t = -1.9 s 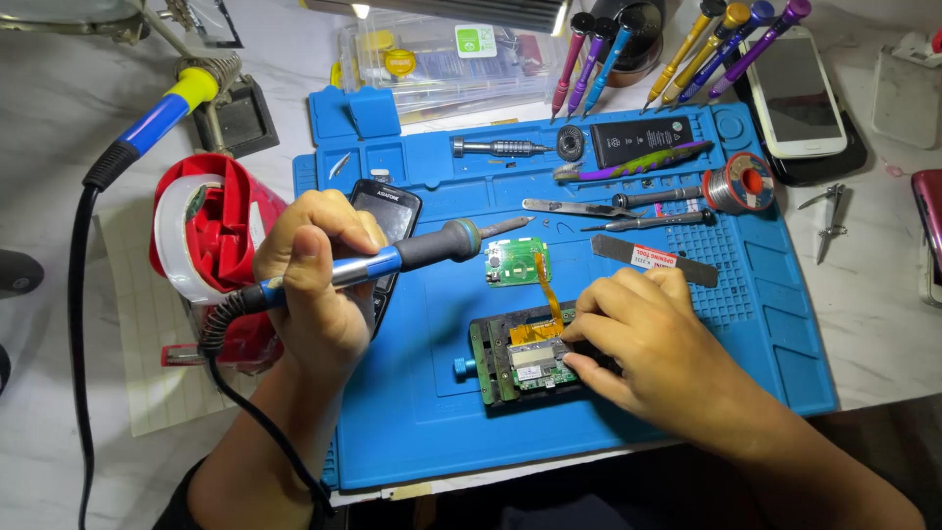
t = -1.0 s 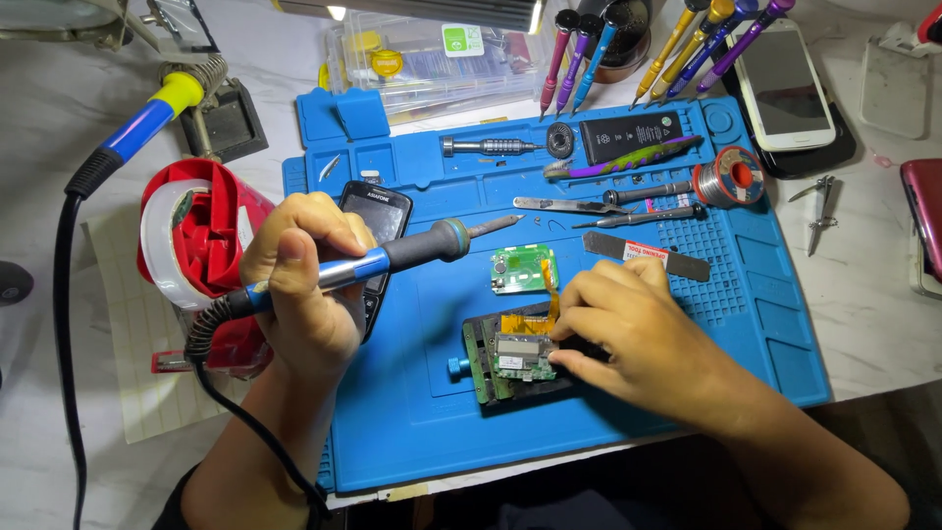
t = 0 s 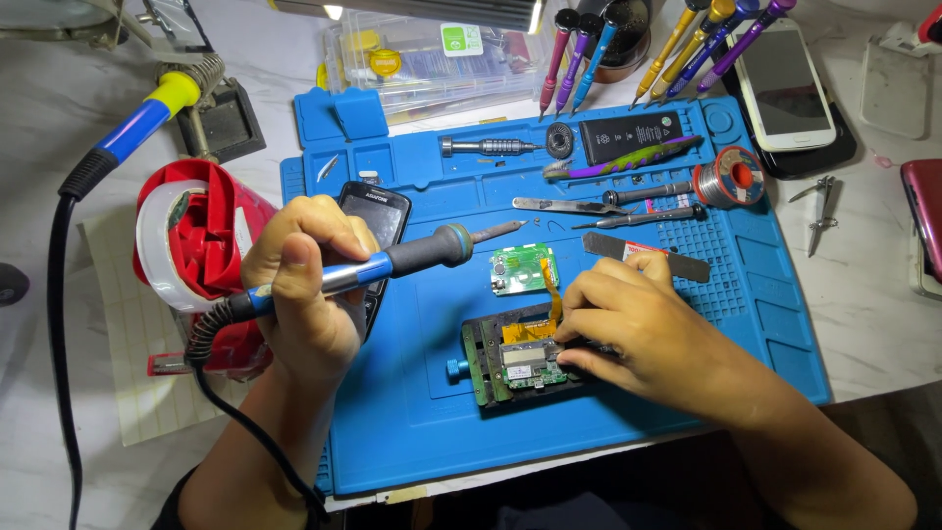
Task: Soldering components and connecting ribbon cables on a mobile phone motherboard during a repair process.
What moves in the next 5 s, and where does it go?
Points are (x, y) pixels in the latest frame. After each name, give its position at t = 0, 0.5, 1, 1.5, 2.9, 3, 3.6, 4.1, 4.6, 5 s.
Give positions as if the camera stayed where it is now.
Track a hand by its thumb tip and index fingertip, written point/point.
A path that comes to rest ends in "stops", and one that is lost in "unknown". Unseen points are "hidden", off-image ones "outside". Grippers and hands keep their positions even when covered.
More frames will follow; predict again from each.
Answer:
left hand: (299, 239)/(358, 259) (298, 241)/(358, 261) (299, 242)/(358, 261) (302, 241)/(360, 261) (300, 242)/(360, 262) (299, 244)/(359, 263) (296, 246)/(356, 261) (293, 245)/(355, 260) (283, 255)/(352, 263) (288, 251)/(355, 263)
right hand: (559, 361)/(563, 344) (562, 350)/(571, 339) (559, 346)/(567, 344) (559, 349)/(567, 344) (556, 345)/(542, 349) (553, 352)/(538, 347) (570, 350)/(532, 345) (567, 355)/(534, 346) (574, 357)/(531, 344) (573, 363)/(536, 352)

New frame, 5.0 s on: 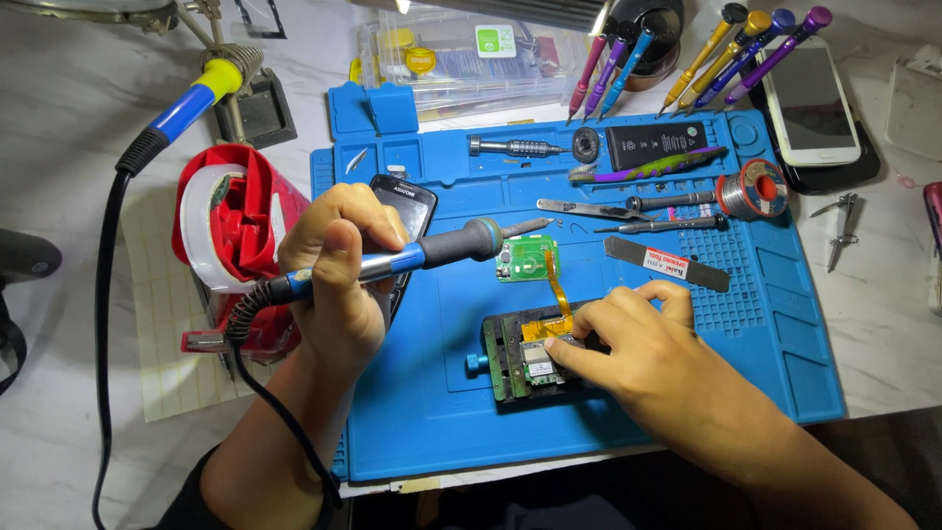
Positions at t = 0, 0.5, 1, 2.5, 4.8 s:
soldering iron with blue and grey handle: (406, 258) (384, 299) (105, 507) outside hidden
phone motherboard with orange ribbon cable and green keypad board: (545, 355) (546, 357) (551, 362) hidden (546, 374)
left hand: (340, 231)/(394, 249) (320, 247)/(379, 261) outside/(117, 461) outside unknown
right hand: (592, 362)/(557, 349) (594, 365)/(553, 351) (586, 370)/(566, 370) unknown

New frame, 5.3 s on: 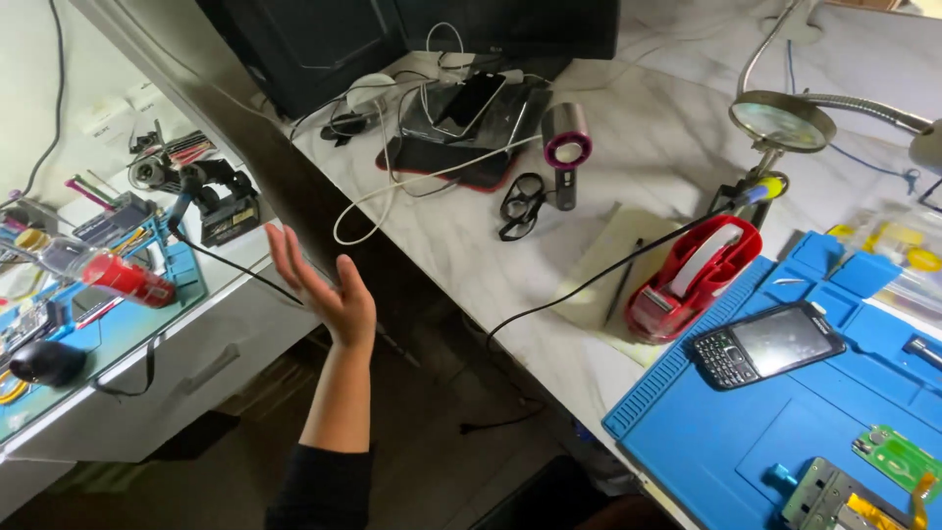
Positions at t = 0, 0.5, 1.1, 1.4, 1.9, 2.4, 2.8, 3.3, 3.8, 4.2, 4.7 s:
black circuit board clamp with blue knob: (846, 508) (846, 508) (846, 508) outside outside outside outside outside outside stops
left hand: (345, 252)/(294, 226) (509, 351)/(515, 333) (784, 478)/(794, 455) (795, 479)/(799, 468) (805, 484)/(806, 467) (797, 477)/(796, 468) (796, 488)/(798, 465) (799, 485)/(797, 471) (808, 477)/(804, 478) (807, 492)/(808, 478) (806, 498)/(810, 473)

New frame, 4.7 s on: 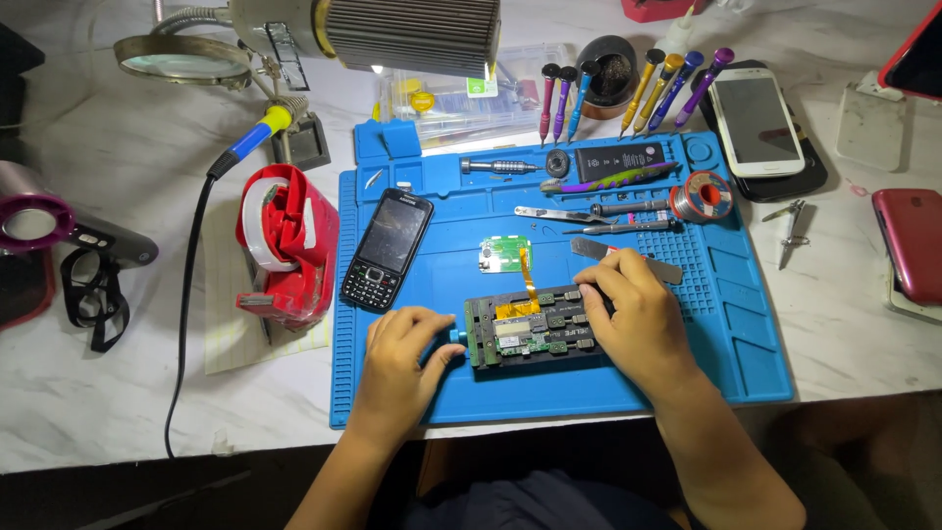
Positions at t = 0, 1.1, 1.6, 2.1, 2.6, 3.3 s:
right hand: (585, 286)/(579, 282) (574, 288)/(582, 287) (579, 285)/(584, 289) (566, 289)/(579, 290) stops

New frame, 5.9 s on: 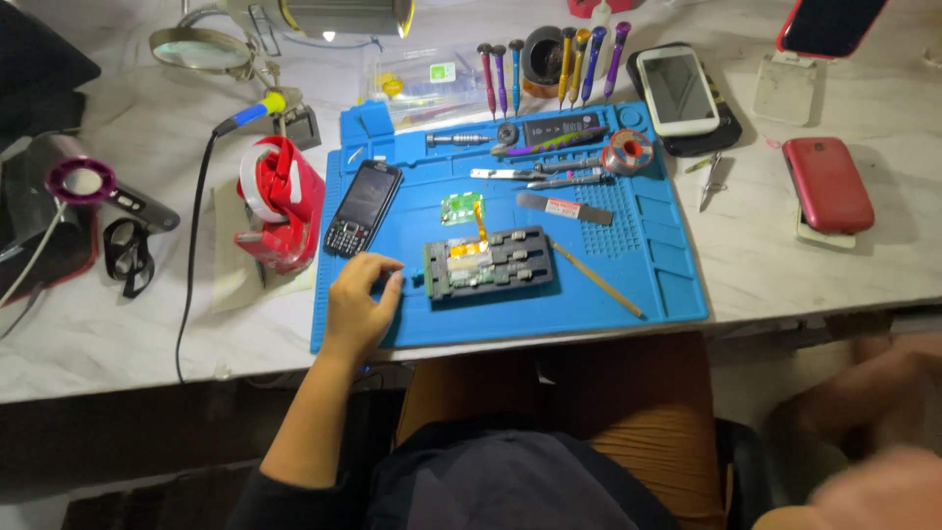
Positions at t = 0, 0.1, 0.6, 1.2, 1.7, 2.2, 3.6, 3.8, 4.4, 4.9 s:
bronze-handled scalpel: (595, 278) (595, 278) (579, 260) (593, 260) (541, 339) (546, 289) (505, 269) (507, 268) (509, 269) (515, 267)
left hand: (400, 275)/(404, 272) (405, 283)/(407, 274) (443, 181)/(446, 171) (437, 257)/(445, 216) (434, 317)/(447, 236) (432, 313)/(450, 240) (411, 317)/(446, 240) stops

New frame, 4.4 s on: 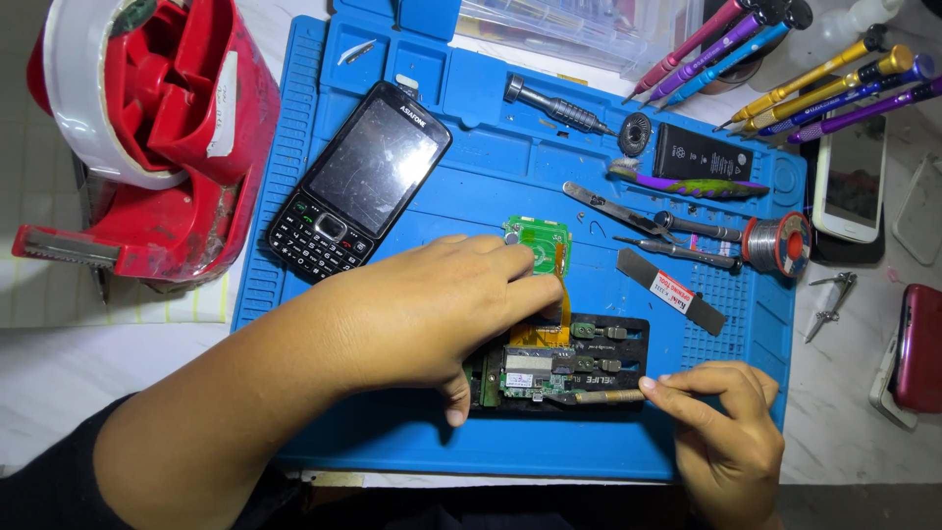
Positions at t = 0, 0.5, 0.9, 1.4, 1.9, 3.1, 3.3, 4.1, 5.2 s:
bronze-handled scalpel: (620, 396) (633, 401) (646, 394) (642, 393) (634, 411) (634, 403) (633, 403) (626, 409) (599, 432)
right hand: (669, 391)/(649, 381) (675, 404)/(667, 389) (693, 406)/(676, 388) (687, 407)/(670, 387) (698, 423)/(659, 393) (686, 413)/(656, 383) (682, 416)/(654, 380) (673, 426)/(656, 403) (612, 465)/(619, 438)

